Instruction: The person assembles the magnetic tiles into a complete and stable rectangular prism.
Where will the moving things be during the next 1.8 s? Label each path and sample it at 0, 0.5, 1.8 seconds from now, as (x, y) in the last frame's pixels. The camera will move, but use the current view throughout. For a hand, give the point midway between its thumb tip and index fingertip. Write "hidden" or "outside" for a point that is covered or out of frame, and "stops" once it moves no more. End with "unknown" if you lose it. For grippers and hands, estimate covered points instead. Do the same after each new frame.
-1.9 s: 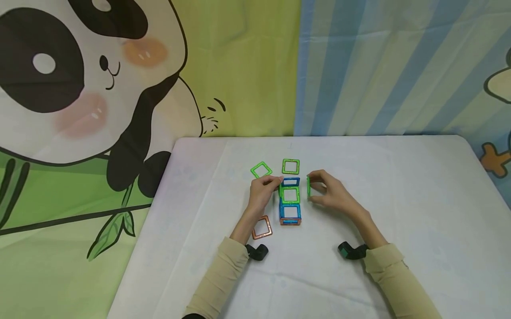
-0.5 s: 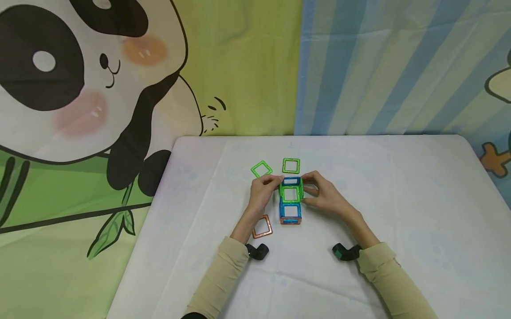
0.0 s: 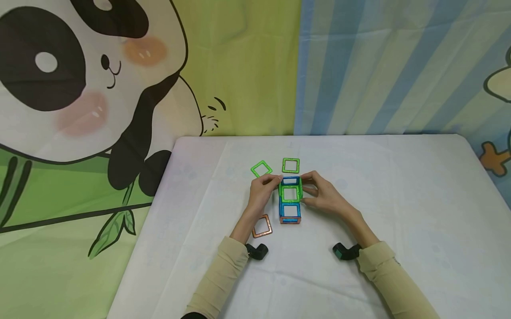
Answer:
right hand: (299, 190) (303, 180) (289, 165)

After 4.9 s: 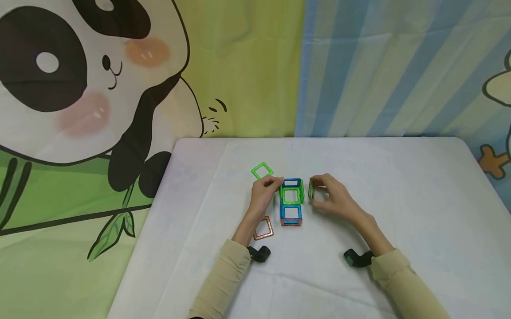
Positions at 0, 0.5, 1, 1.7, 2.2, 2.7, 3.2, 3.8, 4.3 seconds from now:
blue and green magnetic tile box: (291, 202) (291, 201) (291, 202) (292, 202) (292, 202) (292, 201) (292, 202) (298, 199) (300, 197)
green square magnetic tile: (303, 191) (303, 191) (303, 191) (303, 191) (303, 191) (303, 191) (301, 189) (296, 185) (293, 185)
green and red square magnetic tile: (311, 190) (311, 199) (306, 209) (304, 209) (304, 210) (304, 211) (305, 210) (311, 197) (312, 189)
left hand: (281, 181) (282, 180) (282, 180) (282, 180) (281, 180) (282, 177) (283, 178) (279, 184) (279, 192)
right hand: (310, 191) (310, 200) (306, 211) (304, 211) (304, 211) (301, 215) (302, 212) (314, 203) (319, 191)

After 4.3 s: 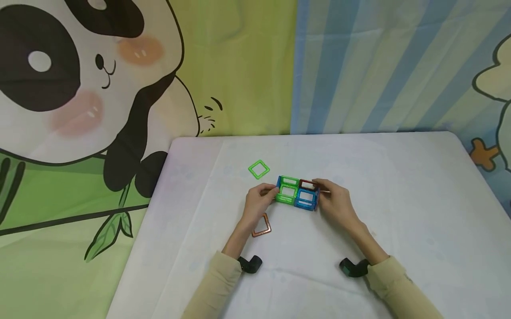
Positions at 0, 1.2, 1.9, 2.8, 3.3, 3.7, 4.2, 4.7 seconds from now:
orange square magnetic tile: (260, 225) (260, 225) (260, 225) (261, 224) (269, 224) (289, 215) (303, 191) (310, 186)
left hand: (276, 189) (277, 192) (270, 206) (258, 228) (266, 226) (287, 218) (304, 193) (314, 189)

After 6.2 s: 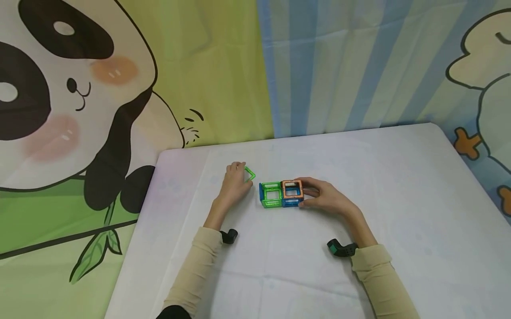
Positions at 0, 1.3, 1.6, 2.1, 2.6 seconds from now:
green square magnetic tile: (245, 175) (254, 181) (266, 187) (272, 190) (271, 190)
left hand: (246, 172) (254, 183) (266, 188) (273, 192) (271, 192)

